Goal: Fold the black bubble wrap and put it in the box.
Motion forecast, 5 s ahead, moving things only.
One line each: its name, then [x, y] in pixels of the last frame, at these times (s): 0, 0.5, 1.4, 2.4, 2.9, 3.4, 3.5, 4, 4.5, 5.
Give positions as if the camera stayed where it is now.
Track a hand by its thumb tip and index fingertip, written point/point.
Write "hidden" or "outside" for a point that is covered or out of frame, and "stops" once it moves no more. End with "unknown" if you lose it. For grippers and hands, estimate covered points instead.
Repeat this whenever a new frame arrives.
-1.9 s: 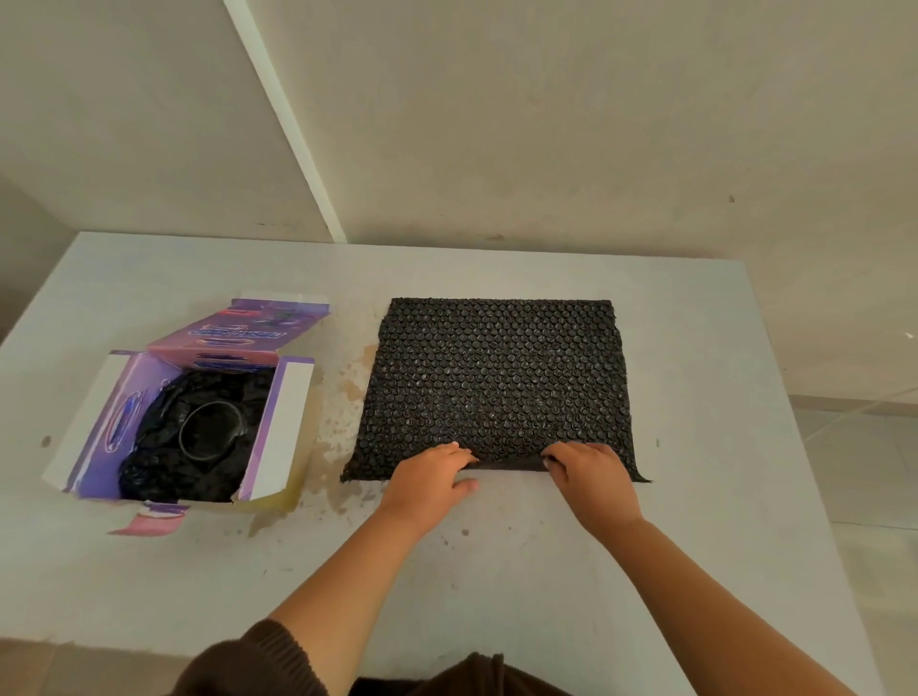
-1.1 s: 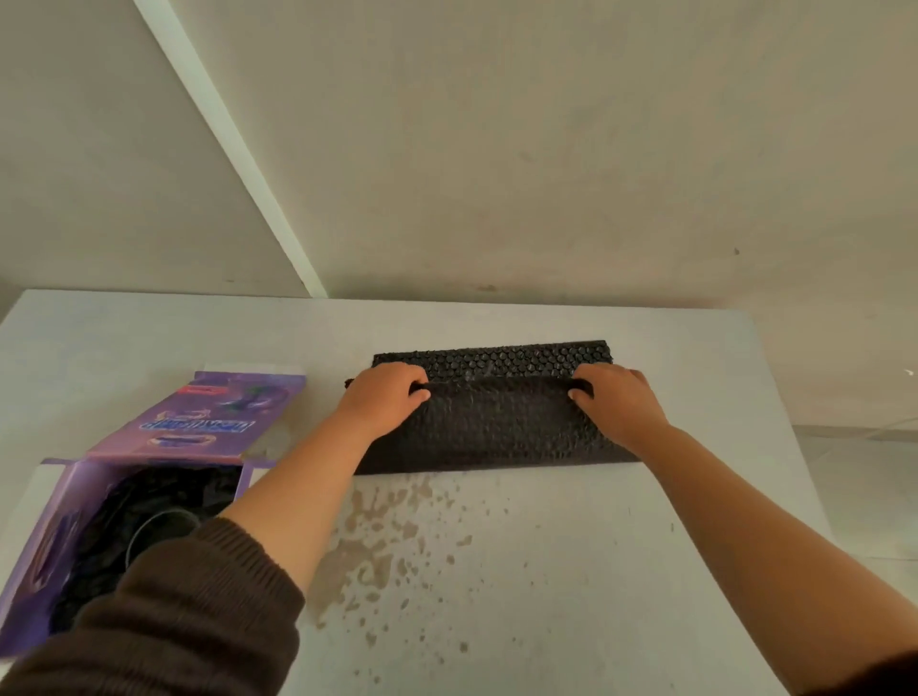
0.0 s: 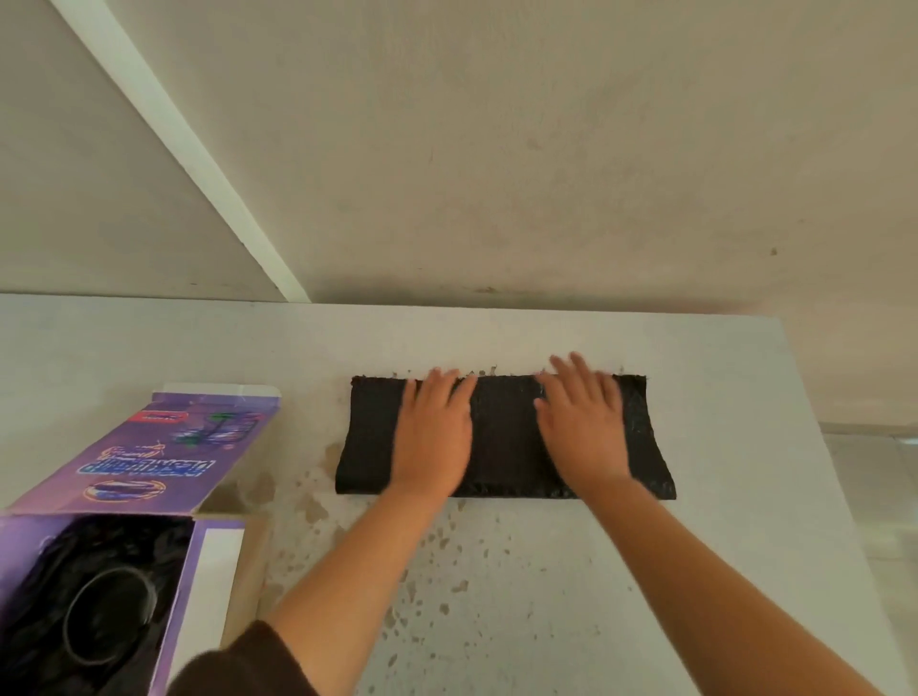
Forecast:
black bubble wrap sheet: [505, 436] [499, 463] [501, 562] [621, 569] [614, 557] [602, 544] [601, 547] [468, 551] [34, 606] [28, 659]
left hand: [467, 405]/[473, 372] [473, 470]/[465, 421] [351, 598]/[315, 557] [669, 639]/[671, 584] [680, 621]/[658, 546] [575, 561]/[554, 507] [575, 569]/[559, 512] [400, 564]/[402, 512] outside outside
right hand: [543, 401]/[544, 375] [553, 472]/[564, 421] outside/[481, 594] [725, 637]/[708, 590] [691, 575]/[693, 572] [683, 572]/[684, 544] [686, 574]/[683, 534] [564, 549]/[573, 527] [148, 611]/[118, 560] [82, 674]/[115, 584]

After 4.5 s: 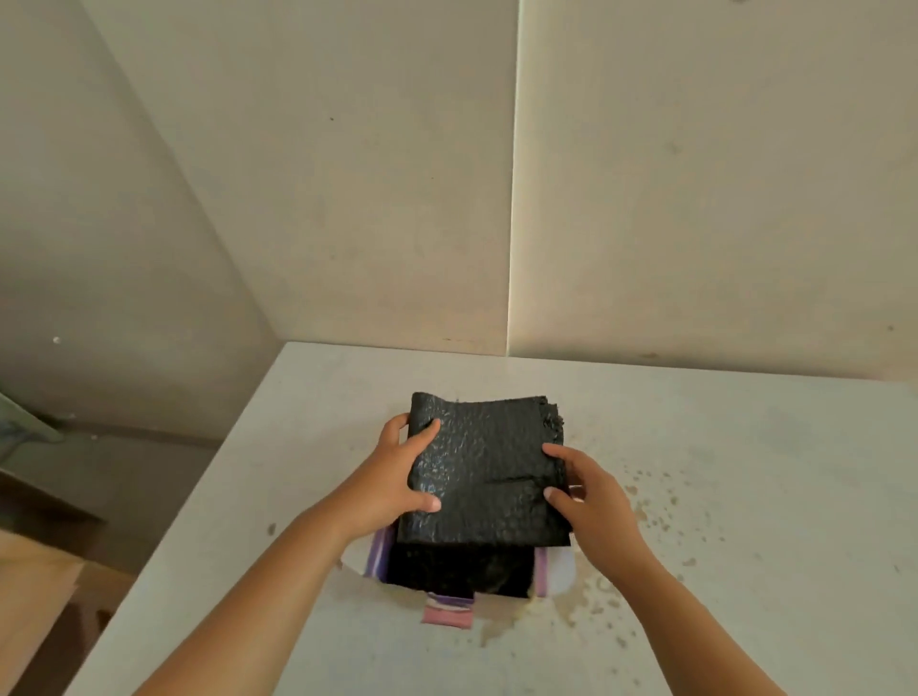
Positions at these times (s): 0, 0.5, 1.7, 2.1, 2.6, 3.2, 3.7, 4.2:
black bubble wrap sheet: [485, 472] [462, 516] [465, 520] [468, 526] [454, 525] [464, 528] stops
left hand: [445, 501]/[440, 415] [415, 542]/[434, 451] [420, 576]/[444, 458] [423, 581]/[453, 464] [422, 515]/[408, 445] [390, 502]/[395, 482] [391, 508]/[396, 490] [391, 504]/[404, 487]
right hand: [547, 485]/[538, 446] [511, 520]/[520, 470] [491, 559]/[496, 462] [492, 564]/[494, 463] [458, 548]/[458, 471] [416, 577]/[397, 499] [427, 588]/[387, 563] [422, 541]/[396, 522]

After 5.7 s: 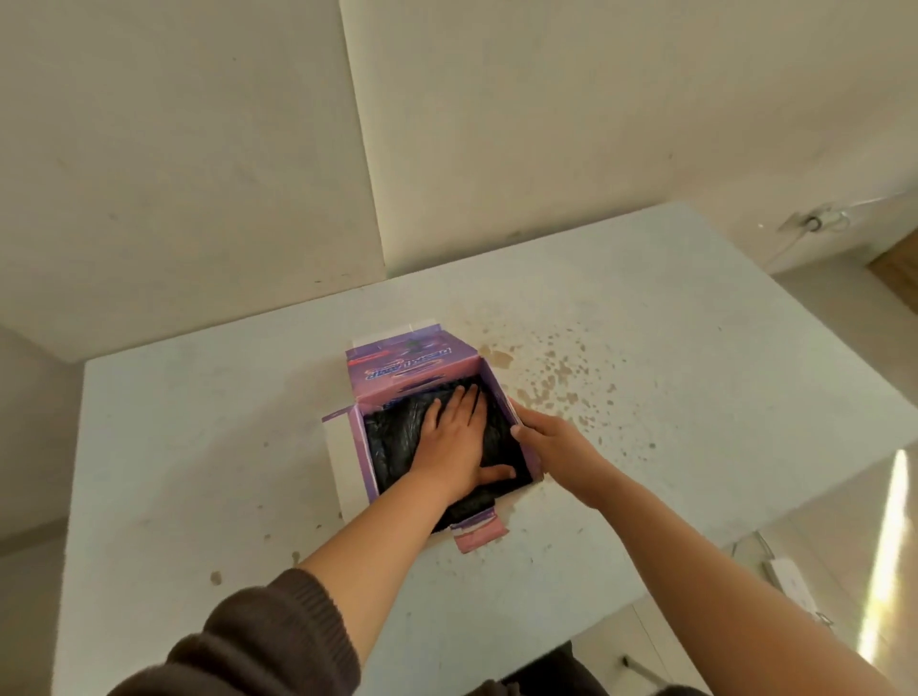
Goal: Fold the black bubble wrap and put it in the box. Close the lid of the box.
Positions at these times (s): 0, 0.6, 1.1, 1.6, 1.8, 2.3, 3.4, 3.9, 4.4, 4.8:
left hand: [515, 465]/[480, 384] [491, 489]/[504, 415] [510, 464]/[497, 395] [517, 459]/[482, 381] [518, 458]/[483, 381] [469, 501]/[450, 398] [381, 433]/[367, 403] [377, 406]/[349, 384] [347, 375]/[358, 359] [352, 394]/[379, 375]
right hand: [514, 426]/[494, 403] [516, 420]/[496, 403] [513, 424]/[496, 401] [517, 423]/[501, 393] [517, 424]/[499, 392] [517, 418]/[499, 390] [497, 384]/[478, 370] [484, 383]/[472, 352] [487, 355]/[469, 335] [517, 343]/[477, 353]

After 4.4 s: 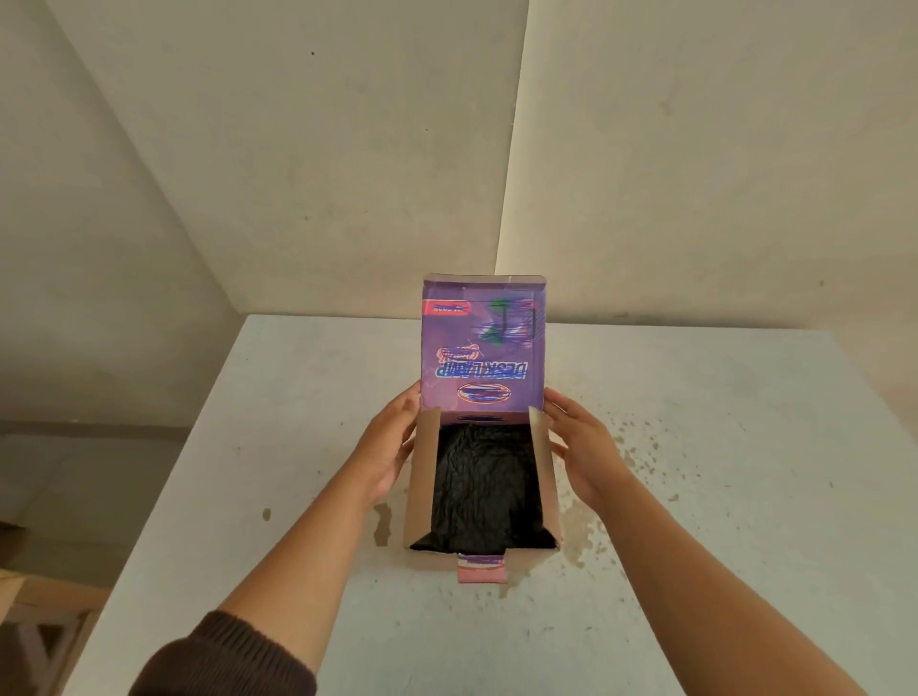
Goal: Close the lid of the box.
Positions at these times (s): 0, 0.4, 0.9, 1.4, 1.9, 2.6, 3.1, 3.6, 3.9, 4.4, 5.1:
cardboard box with purple interior: [483, 485] [484, 489] [480, 506] [484, 511] [485, 510] [486, 510] [484, 508] [484, 504] [483, 504] [483, 502] [491, 445]
left hand: [422, 387]/[435, 378] [418, 403]/[446, 396] [395, 384]/[422, 409] [435, 462]/[425, 442] [445, 545]/[440, 486] [455, 551]/[447, 497] [475, 572]/[463, 509] [471, 562]/[462, 509] [485, 585]/[469, 520] [473, 558]/[467, 520] [459, 491]/[460, 443]
right hand: [547, 414]/[537, 390] [575, 411]/[538, 409] [554, 475]/[522, 451] [551, 514]/[542, 467] [548, 534]/[544, 500] [527, 585]/[527, 553] [502, 565]/[505, 564] [510, 551]/[510, 555] [511, 546]/[513, 552] [503, 561]/[510, 526] [529, 493]/[528, 440]

